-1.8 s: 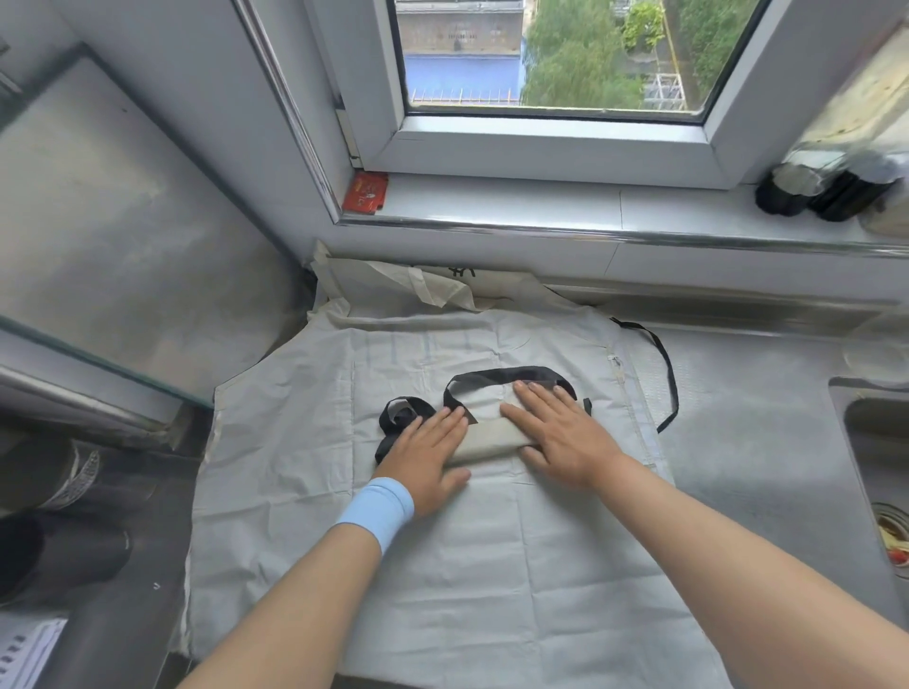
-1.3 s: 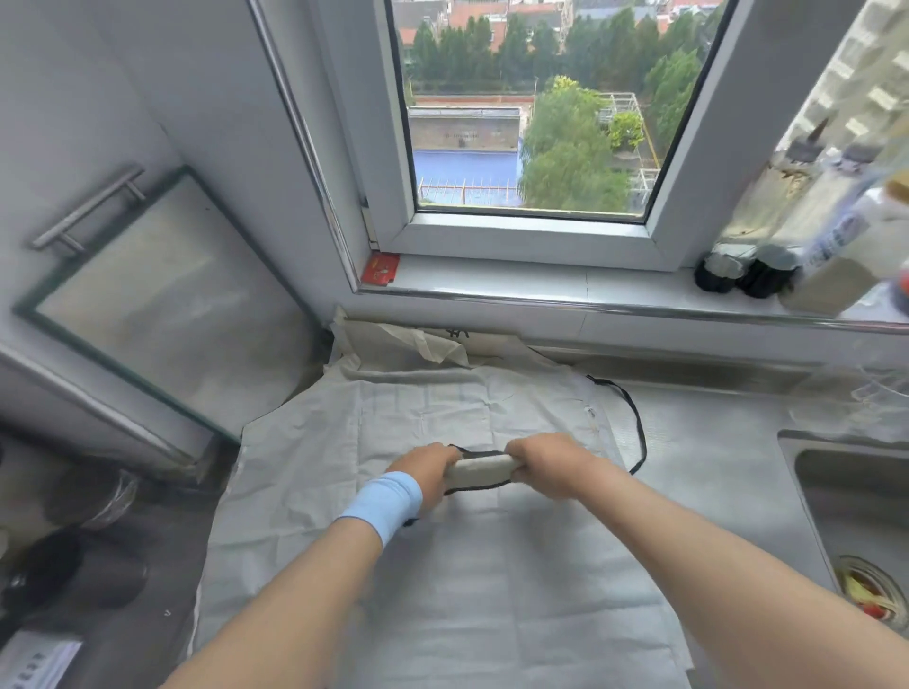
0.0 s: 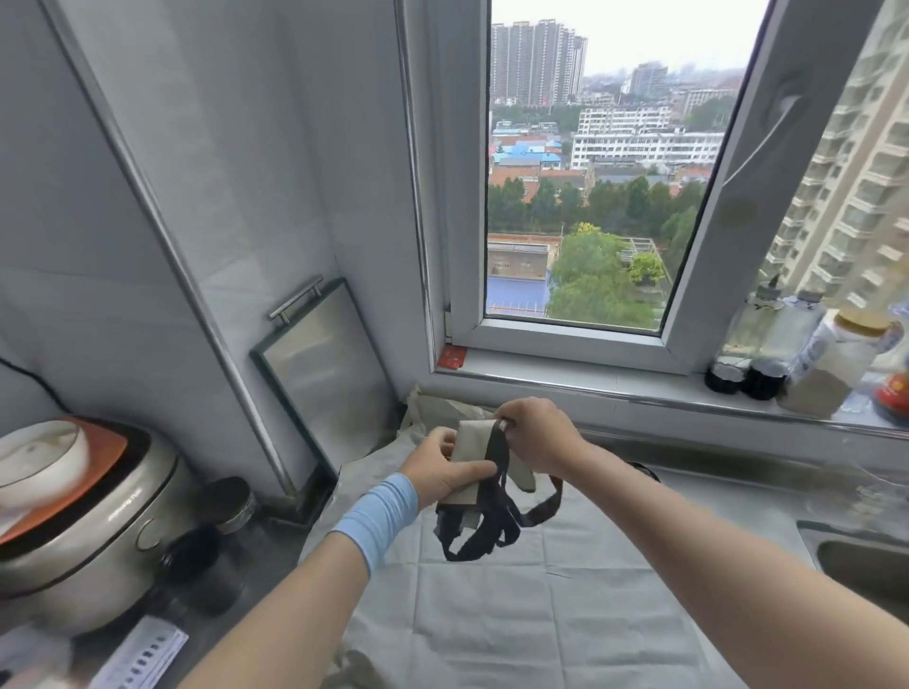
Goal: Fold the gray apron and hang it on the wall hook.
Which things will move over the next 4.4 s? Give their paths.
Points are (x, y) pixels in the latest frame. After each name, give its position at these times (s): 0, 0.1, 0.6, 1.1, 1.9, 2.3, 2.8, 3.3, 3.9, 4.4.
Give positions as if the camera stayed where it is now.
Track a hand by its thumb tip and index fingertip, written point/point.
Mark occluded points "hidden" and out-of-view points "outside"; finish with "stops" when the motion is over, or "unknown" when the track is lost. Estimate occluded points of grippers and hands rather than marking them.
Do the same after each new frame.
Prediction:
gray apron with black straps: (480, 469) (469, 461) (418, 442) (453, 457) (485, 548) (504, 542) (496, 543) (498, 537) (492, 517) (488, 524)
left hand: (496, 467)/(470, 442) (483, 461)/(458, 425) (434, 451)/(438, 433) (451, 460)/(457, 460) (480, 532)/(467, 488) (483, 537)/(498, 510) (479, 534)/(494, 503) (491, 542)/(464, 514) (493, 521)/(486, 510) (490, 535)/(464, 487)
right hand: (510, 425)/(492, 429) (485, 432)/(478, 441) (410, 417)/(405, 433) (439, 429)/(444, 431) (472, 516)/(493, 518) (538, 515)/(527, 507) (517, 535)/(515, 542) (530, 528)/(525, 520) (524, 525)/(509, 516) (523, 532)/(536, 534)

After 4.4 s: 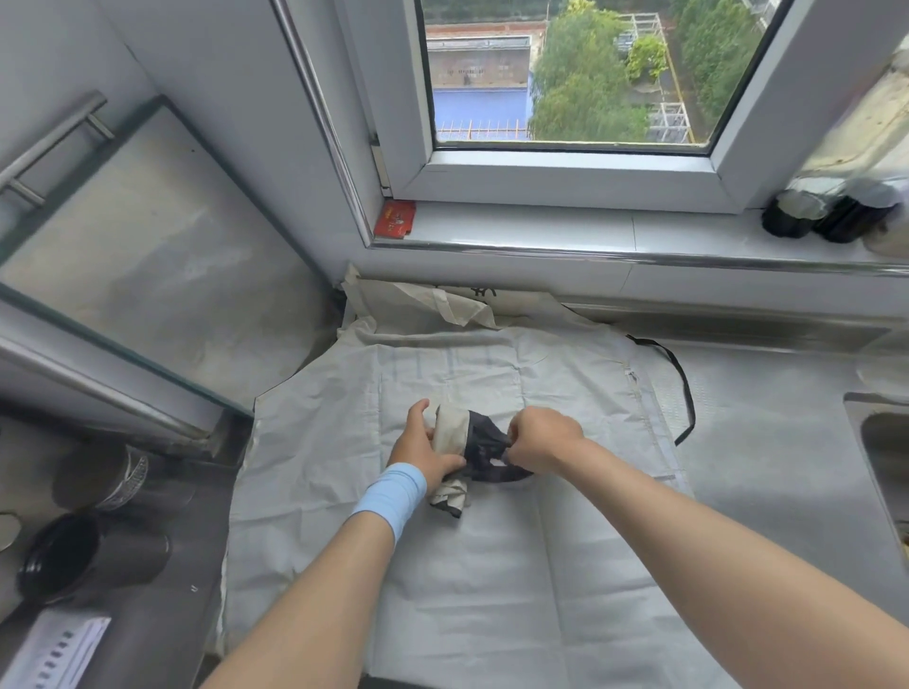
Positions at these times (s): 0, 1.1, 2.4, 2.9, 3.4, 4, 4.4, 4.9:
gray apron with black straps: (462, 448) (470, 451) (467, 455) (464, 435) (459, 436) (462, 448) (452, 448) (438, 449)
left hand: (465, 461)/(428, 402) (447, 446)/(461, 434) (454, 448)/(446, 451) (458, 432)/(474, 431) (450, 427)/(468, 431) (451, 443)/(474, 440) (453, 444)/(448, 450) (414, 461)/(407, 463)
right hand: (507, 453)/(523, 455) (482, 448)/(520, 466) (508, 447)/(491, 445) (492, 432)/(484, 434) (484, 425)/(477, 429) (503, 419)/(506, 431) (483, 406)/(474, 418) (436, 439)/(426, 439)

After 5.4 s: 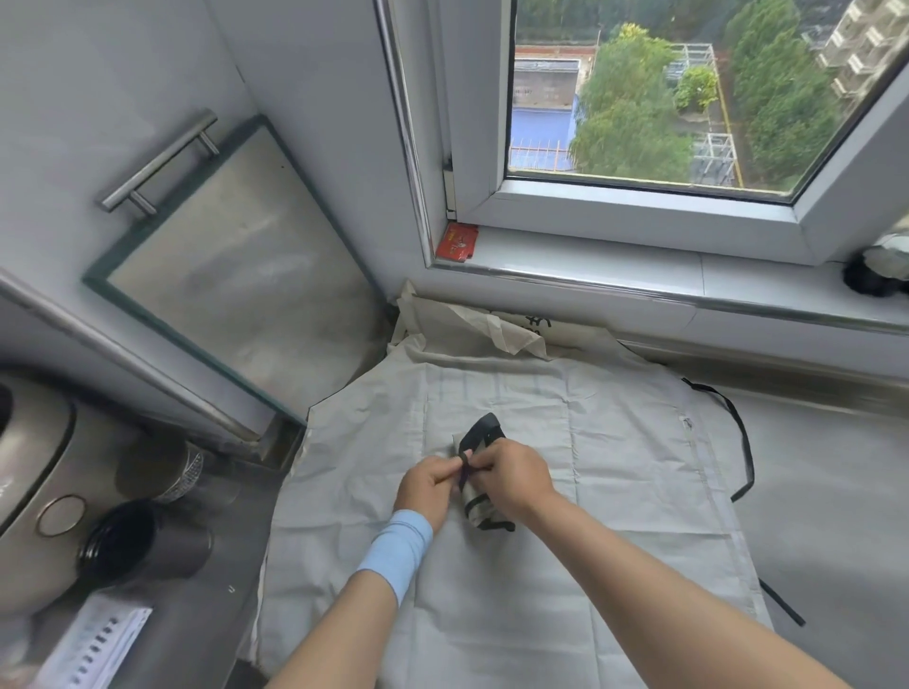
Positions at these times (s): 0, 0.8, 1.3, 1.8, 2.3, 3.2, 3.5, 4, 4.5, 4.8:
gray apron with black straps: (477, 476) (471, 477) (487, 478) (481, 457) (384, 251) hidden hidden hidden hidden hidden
left hand: (458, 471)/(471, 469) (464, 443)/(467, 445) (477, 454)/(469, 435) (464, 450)/(464, 449) (370, 253)/(380, 231) unknown
right hand: (470, 468)/(465, 475) (488, 474)/(468, 460) (493, 455)/(489, 474) (488, 444)/(481, 461) (397, 210)/(411, 228) unknown

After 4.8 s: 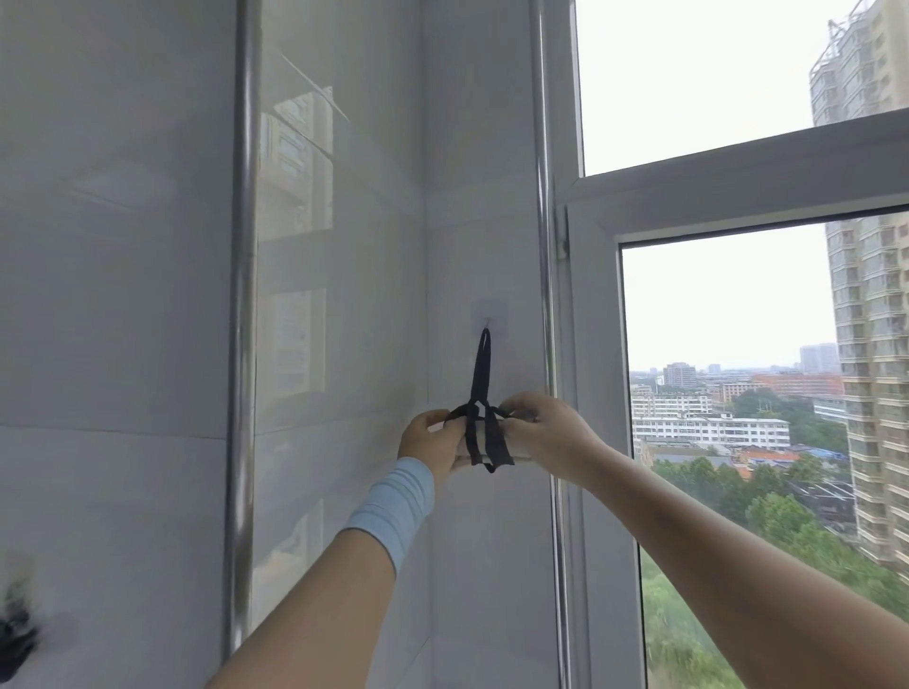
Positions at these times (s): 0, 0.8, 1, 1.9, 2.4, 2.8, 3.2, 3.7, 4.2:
gray apron with black straps: (486, 436) (489, 447) (475, 448) (471, 422) (479, 441) (479, 446) (480, 449) (495, 456) hidden
left hand: (467, 419)/(457, 413) (452, 416)/(458, 407) (448, 427)/(448, 434) (454, 407)/(456, 415) (464, 417)/(462, 416) (457, 447)/(460, 428) (462, 452)/(464, 435) (523, 518)/(522, 515) outside
right hand: (502, 418)/(497, 418) (463, 399)/(480, 417) (465, 409)/(488, 443) (439, 456)/(476, 422) (488, 477)/(492, 453) (481, 468)/(493, 426) (490, 473)/(494, 423) (560, 517)/(545, 498) outside

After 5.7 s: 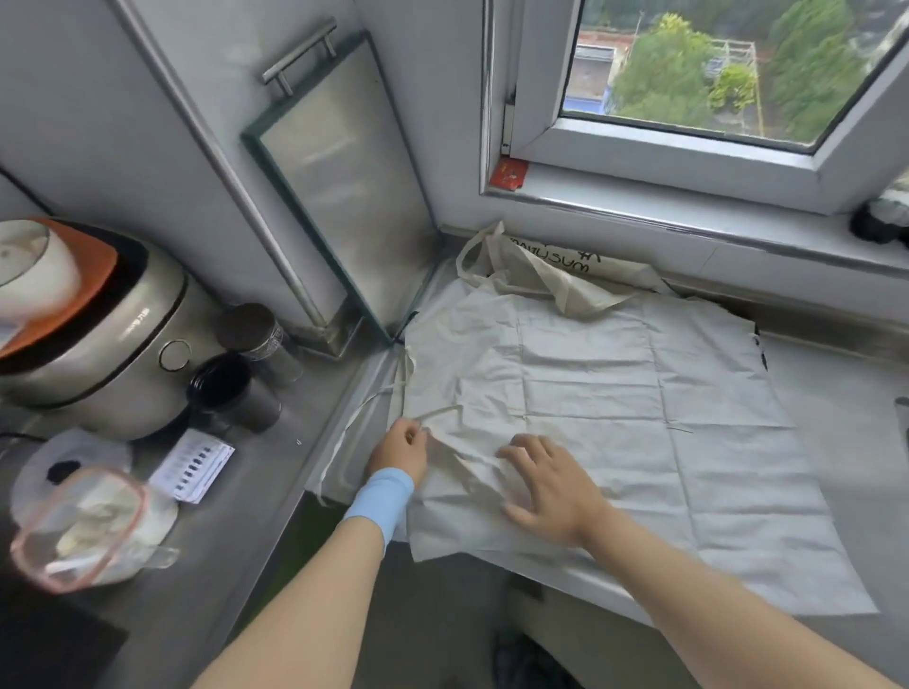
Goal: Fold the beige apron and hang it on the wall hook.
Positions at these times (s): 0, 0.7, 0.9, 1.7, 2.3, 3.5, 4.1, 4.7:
beige apron with pale straps: (582, 412) (586, 446) (583, 459) (634, 443) (632, 424) (584, 364) (601, 400) (616, 427)
left hand: (422, 429)/(421, 439) (426, 553)/(419, 541) (387, 536)/(388, 533) (626, 527)/(623, 498) (558, 443)/(562, 429) (517, 351)/(506, 352) (555, 345)/(553, 347) (600, 399)/(615, 404)
right hand: (499, 504)/(500, 457) (525, 531)/(522, 520) (513, 537)/(511, 514) (650, 477)/(649, 484) (626, 439)/(615, 423) (550, 225)/(542, 235) (577, 334)/(571, 336) (629, 409)/(621, 407)

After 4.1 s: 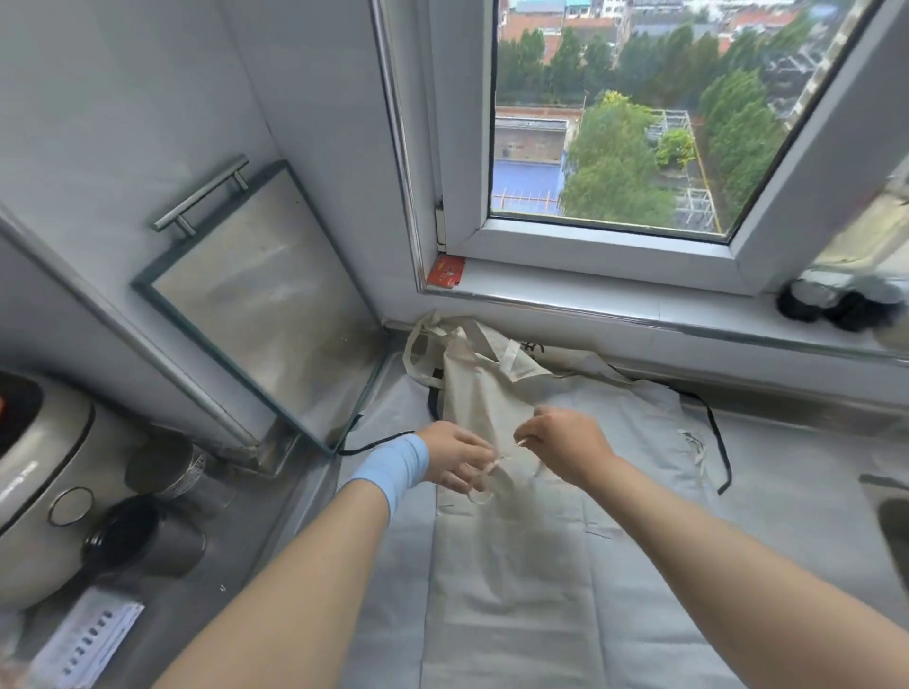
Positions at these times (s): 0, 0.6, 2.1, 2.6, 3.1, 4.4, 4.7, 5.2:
beige apron with pale straps: (547, 519) (572, 537) (582, 540) (580, 544) (567, 624) (510, 525) (507, 520) (499, 511)
left hand: (494, 459)/(494, 459) (554, 507)/(571, 508) (589, 621)/(586, 542) (632, 658)/(629, 596) (636, 525)/(620, 557) (564, 468)/(568, 470) (538, 445)/(542, 446) (408, 410)/(416, 420)
right hand: (521, 438)/(515, 440) (586, 513)/(579, 509) (648, 638)/(654, 563) (726, 651)/(771, 645) (612, 638)/(604, 598) (604, 466)/(601, 472) (515, 422)/(515, 424) (503, 426)/(487, 407)

